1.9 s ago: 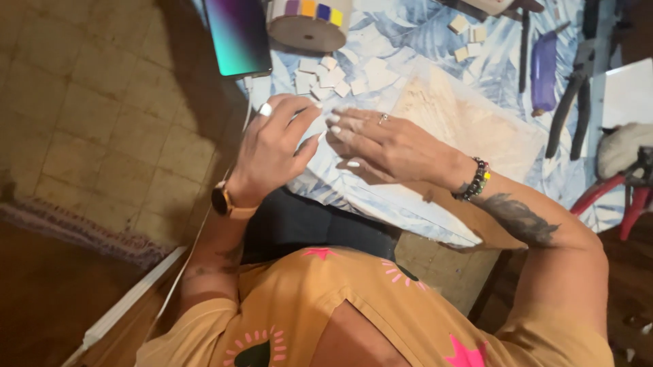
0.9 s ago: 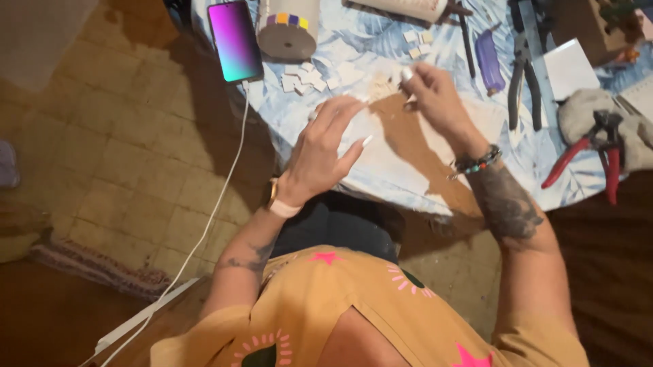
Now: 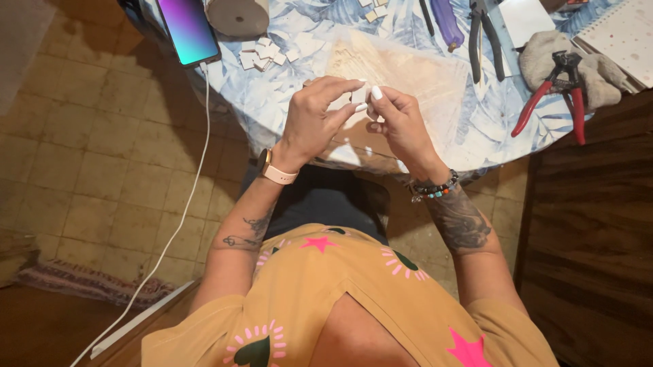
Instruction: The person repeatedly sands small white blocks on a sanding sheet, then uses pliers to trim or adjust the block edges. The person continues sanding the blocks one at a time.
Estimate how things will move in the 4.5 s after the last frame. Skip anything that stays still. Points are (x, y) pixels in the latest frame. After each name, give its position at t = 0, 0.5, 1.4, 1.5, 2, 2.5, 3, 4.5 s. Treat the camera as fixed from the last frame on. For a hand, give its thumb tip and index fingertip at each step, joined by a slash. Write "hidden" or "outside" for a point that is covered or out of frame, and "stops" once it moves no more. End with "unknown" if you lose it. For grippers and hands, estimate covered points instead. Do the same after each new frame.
small white square block: (360, 96) (364, 105) (363, 110) (362, 112) (367, 131) hidden hidden hidden
left hand: (357, 104)/(363, 85) (363, 113)/(369, 98) (361, 117)/(366, 98) (363, 117)/(367, 101) (364, 140)/(369, 122) (370, 178)/(375, 153) (369, 186)/(375, 149) (372, 187)/(378, 145)
right hand: (370, 92)/(362, 101) (360, 103)/(369, 114) (372, 101)/(365, 117) (365, 107)/(362, 121) (368, 130)/(374, 143) (394, 136)/(403, 146) (357, 95)/(365, 99) (351, 79)/(357, 86)

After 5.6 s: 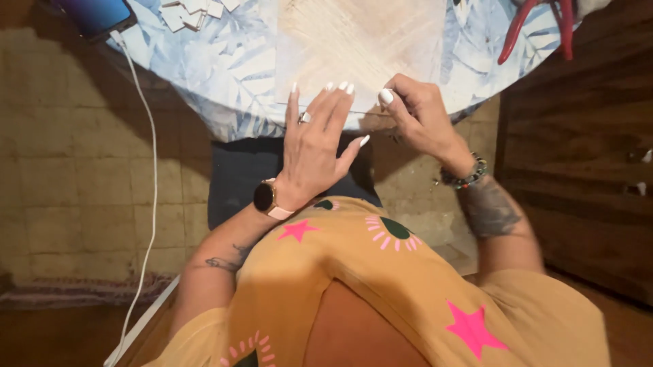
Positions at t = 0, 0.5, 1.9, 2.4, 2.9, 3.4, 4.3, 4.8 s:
left hand: (364, 138)/(353, 93) (370, 136)/(362, 100) (375, 126)/(376, 100) (364, 152)/(359, 103) (362, 155)/(357, 101) (363, 155)/(358, 100) (393, 121)/(377, 102) (363, 95)/(365, 115)
right hand: (386, 97)/(383, 105) (376, 102)/(370, 119) (382, 109)/(379, 124) (385, 101)/(400, 108) (351, 53)/(357, 55) unknown

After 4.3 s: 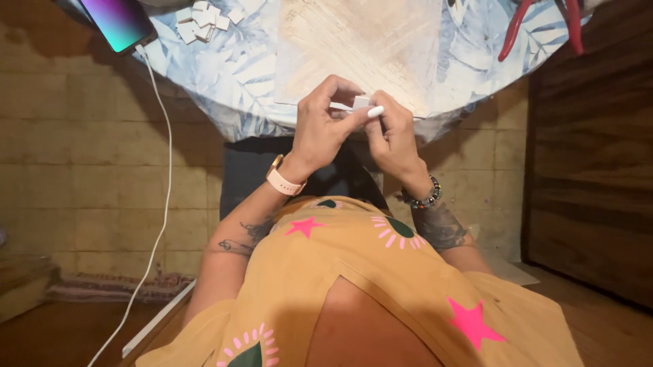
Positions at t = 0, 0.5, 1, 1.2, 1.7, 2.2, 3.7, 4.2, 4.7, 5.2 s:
left hand: (374, 108)/(359, 90) (344, 84)/(350, 104) (344, 89)/(352, 107) (351, 108)/(353, 98) (353, 116)/(353, 98) (350, 126)/(357, 105) (354, 145)/(350, 100) (349, 147)/(347, 100) stops
right hand: (367, 109)/(367, 119) (362, 111)/(358, 122) (361, 112)/(358, 124) (363, 108)/(358, 129) (361, 110)/(354, 125) (353, 114)/(354, 126) (323, 33)/(334, 44) (371, 86)/(378, 91) (377, 82)/(380, 94) (327, 43)/(341, 45)

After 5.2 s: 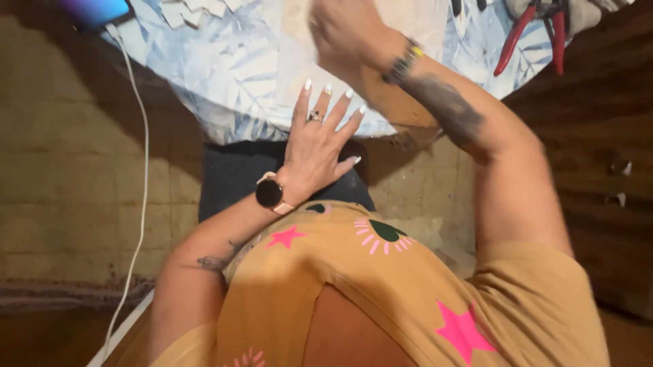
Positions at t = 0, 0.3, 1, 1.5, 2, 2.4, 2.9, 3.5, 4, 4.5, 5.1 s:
left hand: (355, 159)/(360, 110) (355, 158)/(358, 109) (359, 160)/(362, 108) (356, 161)/(362, 110) (354, 161)/(364, 113) (357, 162)/(363, 113) (354, 159)/(363, 111) (357, 158)/(363, 111) (365, 127)/(362, 78) (362, 132)/(364, 94) (358, 145)/(357, 99)
right hand: (333, 42)/(348, 46) (379, 94)/(388, 99) (399, 95)/(409, 109) (393, 102)/(402, 119) (304, 6)/(318, 6) (383, 98)/(388, 93) (365, 84)/(374, 79) (345, 52)/(355, 53) (378, 91)/(371, 104) (385, 104)/(386, 105) (323, 6)/(332, 13)

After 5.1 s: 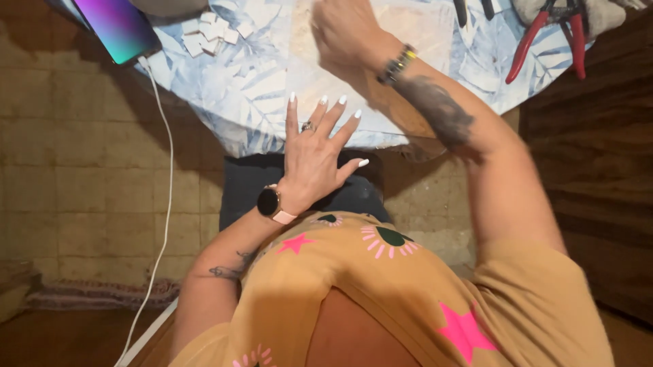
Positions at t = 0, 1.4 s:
left hand: (360, 160)/(357, 116) (367, 151)/(363, 132)
right hand: (326, 31)/(334, 37) (374, 136)/(372, 155)

